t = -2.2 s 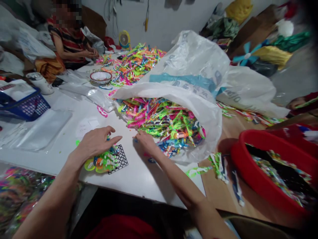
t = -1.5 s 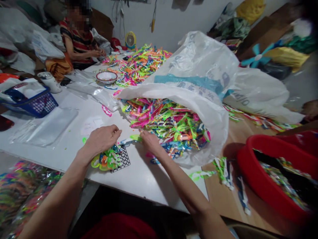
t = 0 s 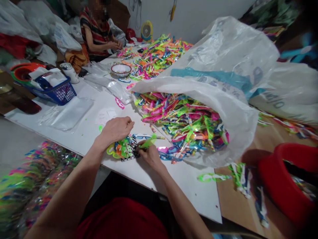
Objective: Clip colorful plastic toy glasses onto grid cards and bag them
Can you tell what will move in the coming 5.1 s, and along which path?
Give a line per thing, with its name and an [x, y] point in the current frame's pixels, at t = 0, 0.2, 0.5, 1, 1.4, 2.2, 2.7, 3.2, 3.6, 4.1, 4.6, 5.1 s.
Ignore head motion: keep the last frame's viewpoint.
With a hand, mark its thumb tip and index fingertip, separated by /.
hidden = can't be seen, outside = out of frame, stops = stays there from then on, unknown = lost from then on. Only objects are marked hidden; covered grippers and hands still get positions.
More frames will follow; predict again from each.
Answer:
black grid card with colorful toy glasses: [122, 148] [122, 148] [122, 148] [123, 147] [121, 147] [121, 145] [122, 146] [124, 154] [125, 154] [126, 153] [126, 151] [124, 148]
green toy glasses: [148, 142] [154, 139] [146, 150] hidden hidden hidden hidden hidden hidden hidden hidden hidden
blue toy glasses: [168, 157] [168, 157] [168, 157] [168, 157] [168, 157] [160, 157] [156, 156] [155, 160] [140, 139] [141, 128] [164, 166] [137, 149]
left hand: [133, 122]/[131, 125] [133, 122]/[131, 126] [135, 122]/[132, 126] [135, 122]/[131, 125] [133, 122]/[130, 125] [131, 120]/[129, 123] [131, 121]/[129, 123] [139, 129]/[137, 131] [137, 126]/[135, 129] [137, 127]/[134, 130] [137, 126]/[135, 129] [135, 121]/[130, 125]
right hand: [142, 146]/[141, 144] [136, 147]/[136, 148] [134, 148]/[135, 148] [152, 141]/[148, 138] [142, 147]/[140, 145] [150, 149]/[147, 147] [151, 171]/[149, 168] [157, 174]/[159, 162] [146, 162]/[145, 156] [145, 140]/[145, 137] [140, 161]/[139, 160] [145, 157]/[142, 152]

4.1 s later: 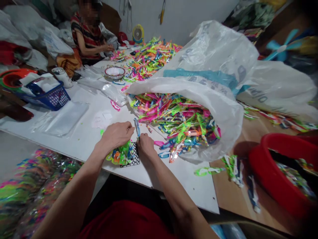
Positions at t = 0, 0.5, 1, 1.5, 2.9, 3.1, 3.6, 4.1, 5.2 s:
blue toy glasses: [137, 129] [161, 164] [132, 148] hidden hidden hidden hidden hidden hidden
green toy glasses: hidden hidden hidden [161, 141] hidden [144, 136] hidden hidden hidden
blue toy glasses: hidden hidden hidden hidden hidden hidden [164, 131] [142, 133] hidden
left hand: [133, 128]/[130, 131] [132, 127]/[131, 130] [130, 123]/[126, 127] [139, 130]/[136, 132] [139, 129]/[136, 130] [142, 129]/[138, 127] [140, 127]/[136, 128] [137, 128]/[136, 127] [138, 128]/[135, 129]
right hand: [141, 140]/[142, 138] [138, 161]/[137, 160] [142, 157]/[139, 153] [158, 149]/[155, 149] unknown

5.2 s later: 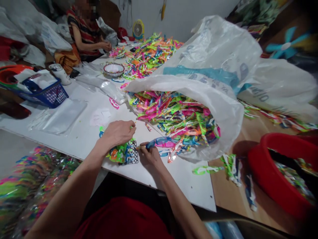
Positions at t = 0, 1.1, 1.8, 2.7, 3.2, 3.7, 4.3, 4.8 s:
black grid card with colorful toy glasses: [122, 153] [123, 150] [122, 152] [122, 151] [121, 146] [121, 149] [119, 146] [121, 145]
pink toy glasses: [166, 145] [148, 137] [138, 136] [143, 141] [134, 139] [130, 141] hidden hidden
pink toy glasses: hidden hidden [160, 136] [160, 136] [162, 135] [147, 140] [127, 140] hidden
left hand: [135, 126]/[133, 127] [137, 125]/[132, 125] [137, 125]/[132, 126] [139, 125]/[132, 126] [138, 122]/[131, 124] [138, 123]/[130, 125] [134, 119]/[128, 123] [133, 120]/[127, 123]

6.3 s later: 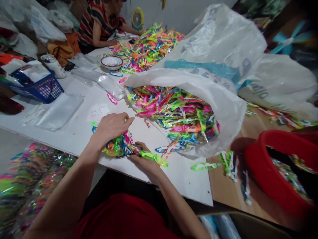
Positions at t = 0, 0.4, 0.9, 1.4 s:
green toy glasses: [154, 158] [169, 160] hidden hidden
right hand: [133, 153]/[136, 141] [144, 147]/[143, 147] [136, 150]/[134, 146] [176, 143]/[171, 142]

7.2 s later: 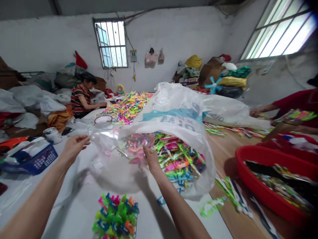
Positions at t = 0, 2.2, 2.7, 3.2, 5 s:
black grid card with colorful toy glasses: [116, 216] outside outside outside outside
clear plastic bag: [122, 151] [130, 186] [131, 190] [130, 186] [125, 211]
left hand: [89, 138]/[88, 137] [113, 215]/[116, 205] unknown
right hand: [145, 146]/[149, 156] [143, 206]/[138, 199] [146, 216]/[141, 211] [144, 206]/[139, 200] [146, 236]/outside

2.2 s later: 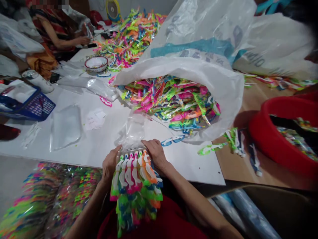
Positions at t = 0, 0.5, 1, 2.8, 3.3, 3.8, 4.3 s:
black grid card with colorful toy glasses: [136, 183] [133, 177] [134, 178] [124, 180] [48, 182] [81, 146] hidden
clear plastic bag: [133, 133] [134, 135] [133, 132] [130, 151] [109, 149] [114, 151] hidden
right hand: [146, 147]/[142, 142] [149, 153]/[145, 150] [148, 147]/[143, 143] [150, 167]/[150, 169] [140, 130]/[146, 127] [155, 139]/[156, 140] unknown

